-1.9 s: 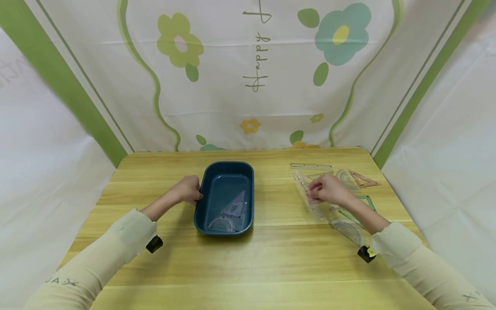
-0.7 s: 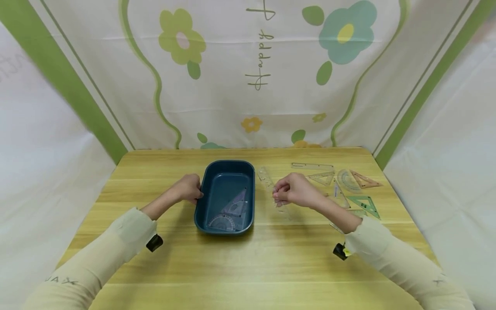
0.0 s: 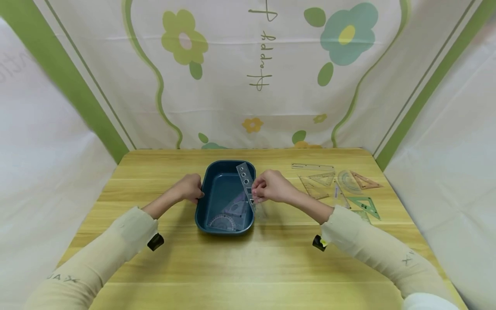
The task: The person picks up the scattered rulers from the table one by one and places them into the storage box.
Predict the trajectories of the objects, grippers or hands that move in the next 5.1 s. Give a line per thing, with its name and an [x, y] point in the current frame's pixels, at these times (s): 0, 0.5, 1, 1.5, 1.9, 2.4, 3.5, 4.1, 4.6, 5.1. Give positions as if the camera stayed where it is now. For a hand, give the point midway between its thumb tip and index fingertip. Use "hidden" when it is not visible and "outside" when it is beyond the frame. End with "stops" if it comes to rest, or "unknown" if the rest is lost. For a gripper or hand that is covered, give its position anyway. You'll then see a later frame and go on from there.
clear stencil ruler with cut-out shapes: [248, 186] [232, 185] [222, 190] [213, 201] [213, 205] stops
right hand: [253, 195] [234, 191] [223, 192] [217, 202] [218, 202] [222, 198] [264, 186] [296, 180] [312, 184] [314, 191]

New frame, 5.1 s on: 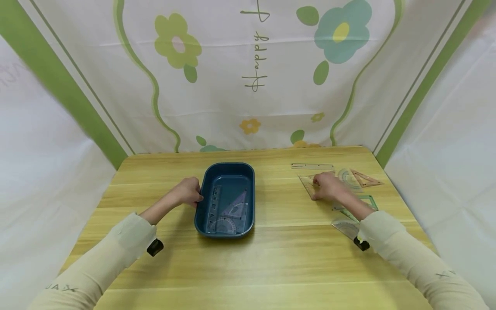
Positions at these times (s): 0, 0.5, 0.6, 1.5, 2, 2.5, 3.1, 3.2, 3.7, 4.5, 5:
large clear set square: [312, 188] [311, 185] [312, 185] [313, 188] [309, 182] [301, 180] [282, 182] [277, 183] [258, 186] [237, 186] [232, 187]
right hand: [314, 191] [315, 192] [315, 192] [316, 187] [314, 181] [303, 183] [283, 185] [278, 185] [261, 189] [241, 189] [235, 189]

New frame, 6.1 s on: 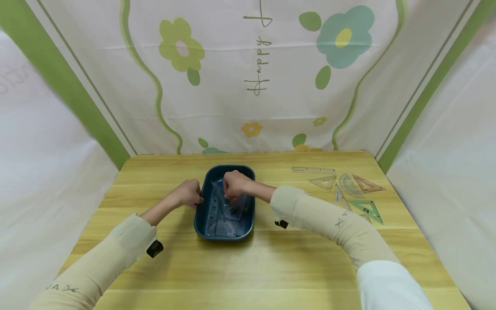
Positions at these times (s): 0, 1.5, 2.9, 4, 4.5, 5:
right hand: [227, 198] [266, 188] [324, 183] stops

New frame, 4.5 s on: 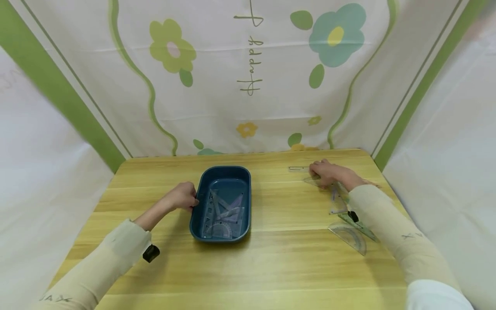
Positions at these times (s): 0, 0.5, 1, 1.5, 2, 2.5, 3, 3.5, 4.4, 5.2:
small clear set square: [316, 182] [318, 182] [318, 182] [312, 182] [298, 183] [285, 183] [270, 184] [246, 187] [227, 200] [230, 214]
right hand: [321, 181] [321, 183] [321, 181] [312, 183] [299, 185] [285, 187] [267, 187] [249, 189] [225, 203] [265, 185]

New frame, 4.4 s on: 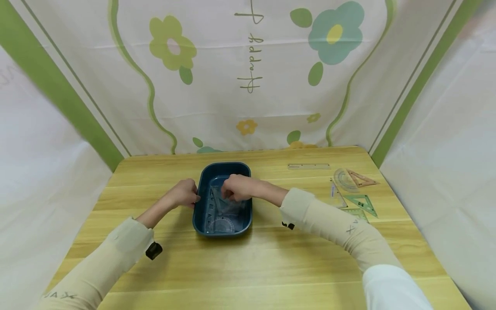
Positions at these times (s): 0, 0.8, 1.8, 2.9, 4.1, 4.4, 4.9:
small clear set square: [228, 197] [231, 211] stops
clear straight ruler: [308, 166] [308, 166] [308, 166] [308, 165] [297, 175] [291, 179] [280, 184]
right hand: [226, 200] [266, 182] [312, 165] [312, 166] [296, 177] [290, 181] [279, 187]

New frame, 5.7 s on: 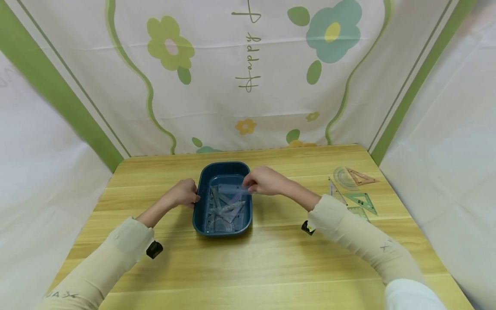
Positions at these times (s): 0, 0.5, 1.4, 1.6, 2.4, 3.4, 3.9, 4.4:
clear straight ruler: [242, 189] [232, 207] stops
pale purple set square: [335, 191] [335, 191] [335, 191] [335, 191] [335, 191] [334, 195] [327, 193] [323, 192]
right hand: [245, 190] [232, 203] [259, 192] [271, 189] [311, 186] [338, 199] [334, 202] [327, 191]

